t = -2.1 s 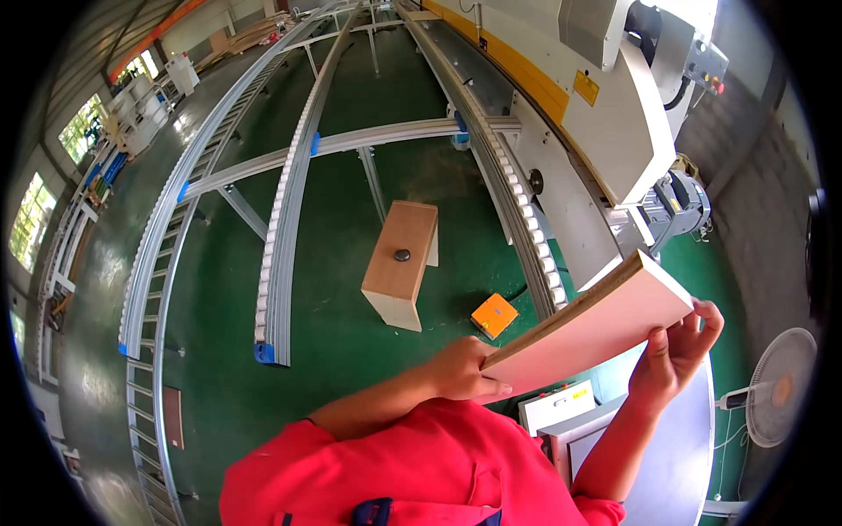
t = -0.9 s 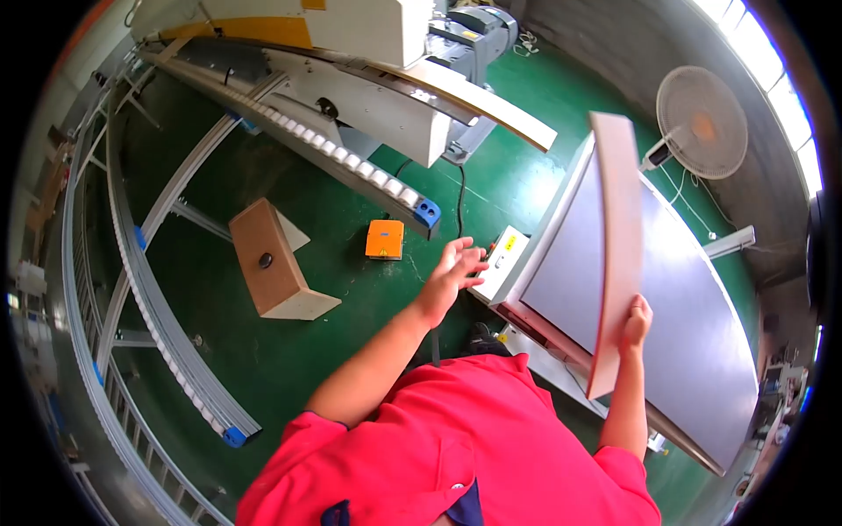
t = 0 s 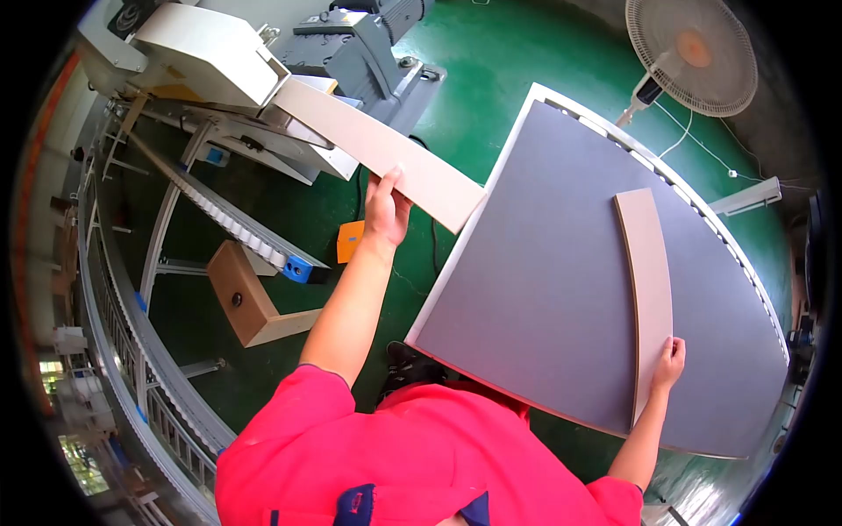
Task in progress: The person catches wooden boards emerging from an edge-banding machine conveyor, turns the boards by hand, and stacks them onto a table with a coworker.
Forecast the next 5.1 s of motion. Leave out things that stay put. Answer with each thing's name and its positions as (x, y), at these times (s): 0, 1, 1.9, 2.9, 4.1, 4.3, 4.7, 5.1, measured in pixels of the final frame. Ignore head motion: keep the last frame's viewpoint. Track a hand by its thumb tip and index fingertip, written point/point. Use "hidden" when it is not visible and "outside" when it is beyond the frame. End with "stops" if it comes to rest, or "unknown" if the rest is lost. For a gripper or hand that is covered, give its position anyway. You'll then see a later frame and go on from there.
narrow beige wooden board: (651, 296) (679, 329) (658, 351) stops
narrow beige wooden board: (375, 147) (563, 288) (761, 380) (722, 476) (601, 290) (572, 273) (583, 277) (618, 282)
left hand: (396, 170)/(393, 153) (488, 316)/(507, 280) (516, 385)/(508, 330) (443, 369)/(433, 334) (475, 324)/(475, 317) (505, 310)/(496, 308) (505, 266)/(488, 261) (285, 214)/(305, 211)
right hand: (672, 339)/(668, 344) (655, 339)/(681, 348) (633, 278)/(602, 273) unknown

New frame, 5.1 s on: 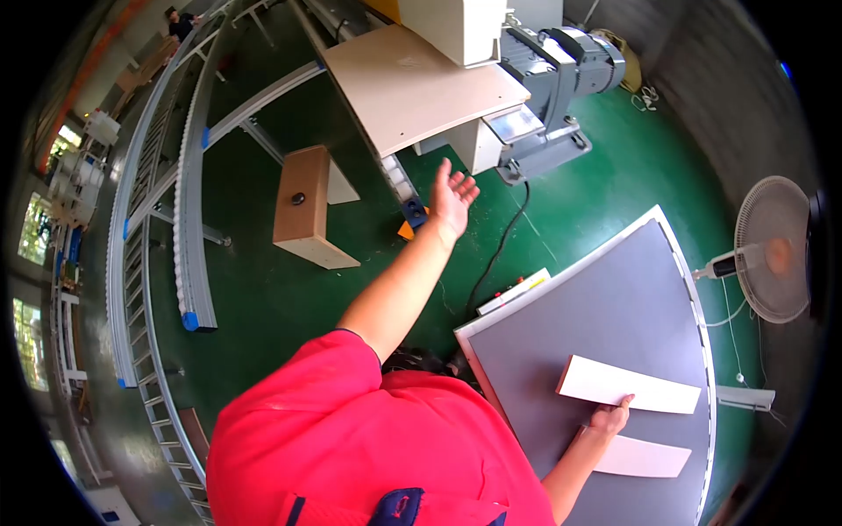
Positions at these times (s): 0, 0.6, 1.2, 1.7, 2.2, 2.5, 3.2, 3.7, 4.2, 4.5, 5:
narrow beige wooden board: (631, 389) (631, 393) (657, 432) stops
large rectangular beige panel: (418, 82) (464, 126) (451, 167) (519, 212) (685, 234) (691, 242) (634, 286) (479, 282) (490, 276) (501, 269) (637, 309)
left hand: (446, 162)/(450, 173) (479, 196)/(483, 186) (516, 290)/(515, 272) (442, 251)/(463, 245) (476, 254)/(508, 225) (436, 260)/(477, 230) (413, 286)/(446, 259) (414, 303)/(444, 274) (412, 303)/(444, 276) (416, 302)/(444, 273) (410, 297)/(446, 264)
right hand: (635, 394)/(625, 384) (609, 371)/(629, 367) (557, 242)/(544, 236) (588, 337)/(591, 317) (695, 366)/(692, 348) (709, 333)/(704, 327) (732, 217)/(723, 223) (741, 103)/(726, 111) (712, 86)/(697, 97) (706, 112)/(692, 125) (702, 265)/(689, 251)

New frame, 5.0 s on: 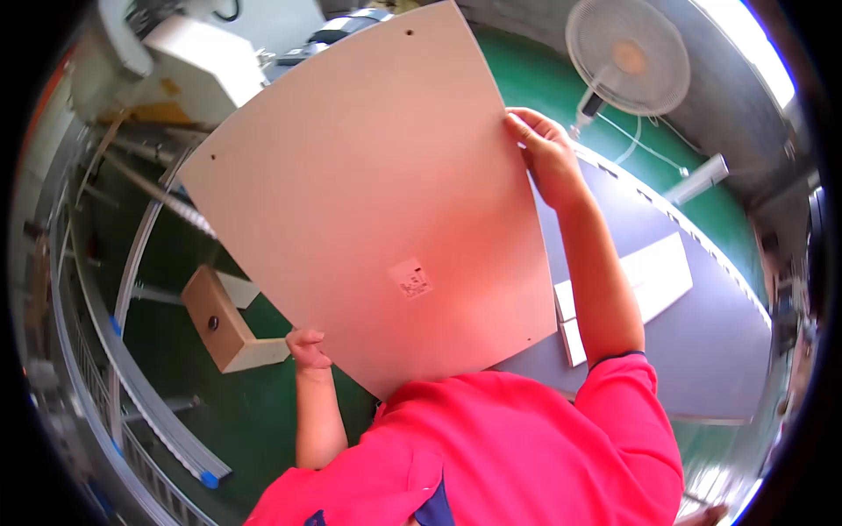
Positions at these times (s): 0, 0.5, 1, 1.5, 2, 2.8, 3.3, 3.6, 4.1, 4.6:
narrow beige wooden board: (647, 301) (647, 301) (647, 301) (647, 301) (665, 307) (675, 365) stops
narrow beige wooden board: (635, 270) (635, 270) (635, 270) (635, 270) (648, 279) (662, 346) stops
large rectangular beige panel: (388, 217) (434, 228) (456, 244) (457, 231) (511, 235) (550, 248) (545, 255) (532, 253) (527, 241) (527, 241)
left hand: (313, 336)/(322, 291) (325, 293)/(339, 263) (362, 216)/(379, 215) (380, 182)/(396, 195) (446, 181)/(445, 182) (490, 199)/(482, 195) (497, 231)/(481, 207) (421, 260)/(416, 247) (335, 424)/(337, 429) (318, 426)/(322, 426)
right hand: (512, 119)/(495, 119) (543, 223)/(531, 228) (531, 252)/(528, 255) (552, 260)/(560, 257) (594, 312)/(608, 300) (580, 326)/(593, 312) (573, 319)/(586, 308) (544, 269)/(546, 259) (331, 234)/(336, 224) (253, 203)/(258, 198)

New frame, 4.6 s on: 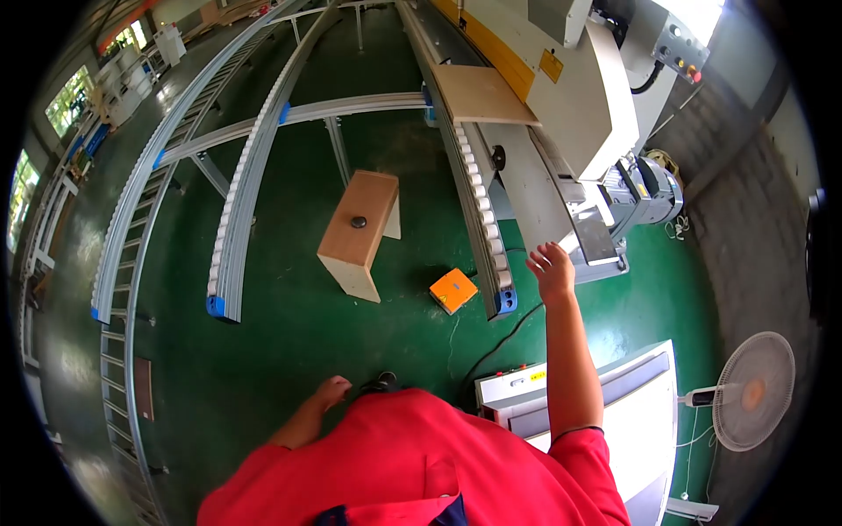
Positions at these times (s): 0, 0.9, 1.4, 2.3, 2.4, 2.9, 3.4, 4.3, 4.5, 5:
square beige panel: (484, 95) (484, 95) (548, 201) (605, 327) (609, 324) (574, 287) (554, 276) (581, 366) (596, 383) (615, 430)
left hand: (348, 385)/(348, 387) (315, 399)/(316, 398) (356, 311)/(360, 315) (511, 351)/(530, 343) (501, 351)/(525, 342) (444, 325)/(474, 295) (420, 316)/(450, 293) (432, 340)/(465, 328) (448, 344)/(479, 338) (524, 375)/(547, 371)
right hand: (551, 246)/(549, 242) (541, 197)/(532, 205) (560, 252)/(556, 254) (580, 400)/(585, 388) (596, 404)/(600, 391) (673, 384)/(673, 376) (648, 392)/(651, 381) (720, 356)/(715, 350) (724, 386)/(724, 371) (684, 452)/(683, 448)

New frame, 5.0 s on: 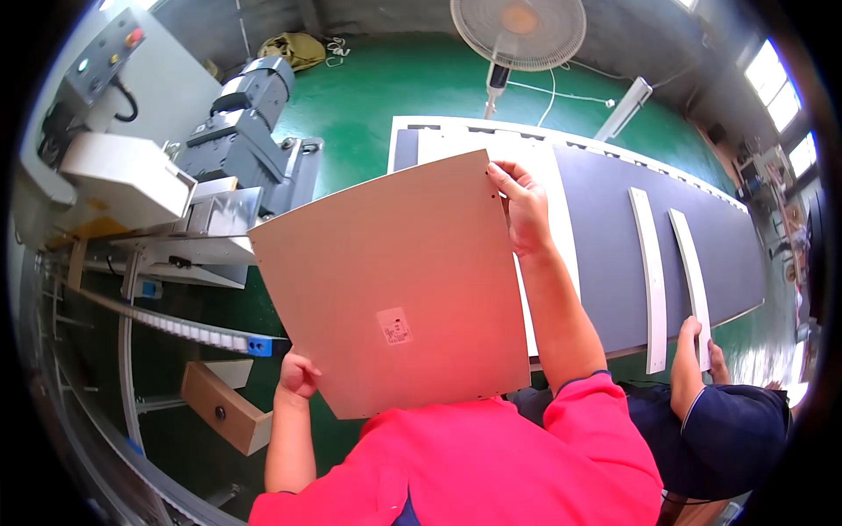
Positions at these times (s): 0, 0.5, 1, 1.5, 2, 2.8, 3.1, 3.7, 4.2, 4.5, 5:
square beige panel: (392, 296) (481, 254) (498, 237) (499, 234) (502, 232) (491, 245) (477, 242) stops
square beige panel: (76, 263) (76, 263) (76, 263) (76, 263) (76, 263) (76, 263) (76, 263) (161, 293) (214, 290) (270, 307) (281, 304)
left hand: (315, 367)/(326, 331) (395, 259)/(415, 262) (422, 235)/(404, 230) (436, 241)/(411, 225) (435, 238)/(413, 223) (329, 411)/(324, 403) (338, 440)/(331, 434) (352, 490)/(351, 488) (264, 437)/(272, 426) (256, 385)/(274, 360) (272, 384)/(274, 345)
right hand: (494, 169)/(489, 167) (557, 184)/(557, 183) (563, 199)/(573, 198) (562, 214)/(572, 215) (562, 211)/(572, 212) (496, 254)/(503, 239) (324, 272)/(325, 262) (208, 276)/(211, 278) (291, 287)/(287, 284) (361, 324)/(359, 315) (508, 263)/(490, 245)

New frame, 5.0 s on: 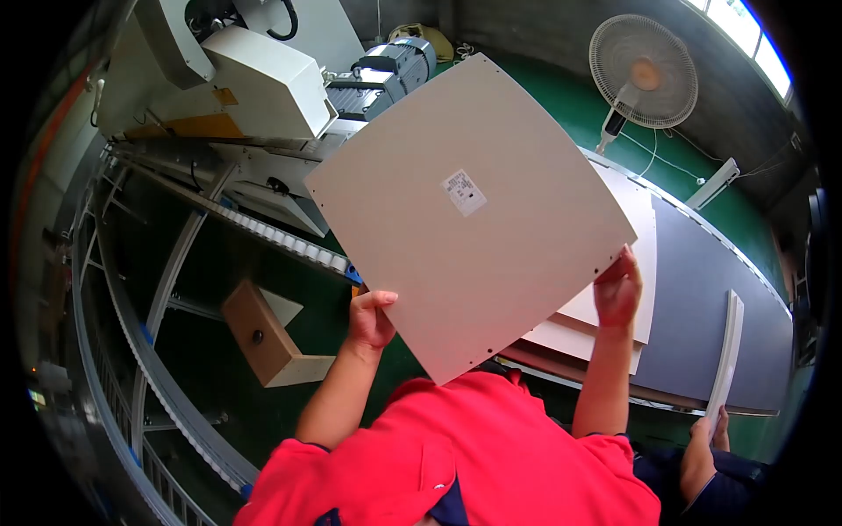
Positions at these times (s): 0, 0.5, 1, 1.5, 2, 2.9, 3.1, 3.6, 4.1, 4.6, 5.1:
square beige panel: (463, 210) (428, 217) (444, 243) (477, 242) (555, 242) (618, 240) (619, 242) (620, 252) stops
left hand: (388, 296)/(402, 263) (349, 313)/(361, 274) (350, 326)/(366, 281) (365, 317)/(387, 279) (443, 242)/(452, 235) (571, 230)/(572, 241) (578, 234)/(566, 247) (520, 262)/(516, 274) (424, 339)/(420, 349) (416, 343)/(411, 347) (388, 361)/(384, 365)
right hand: (622, 253)/(612, 236) (604, 200)/(594, 204) (587, 142)/(575, 148) (585, 155)/(582, 177) (629, 215)/(627, 218) (658, 220)/(665, 224) (660, 221)/(670, 223) (585, 189)/(587, 181) (432, 301)/(435, 291) (479, 342)/(482, 334) (472, 341)/(476, 335)

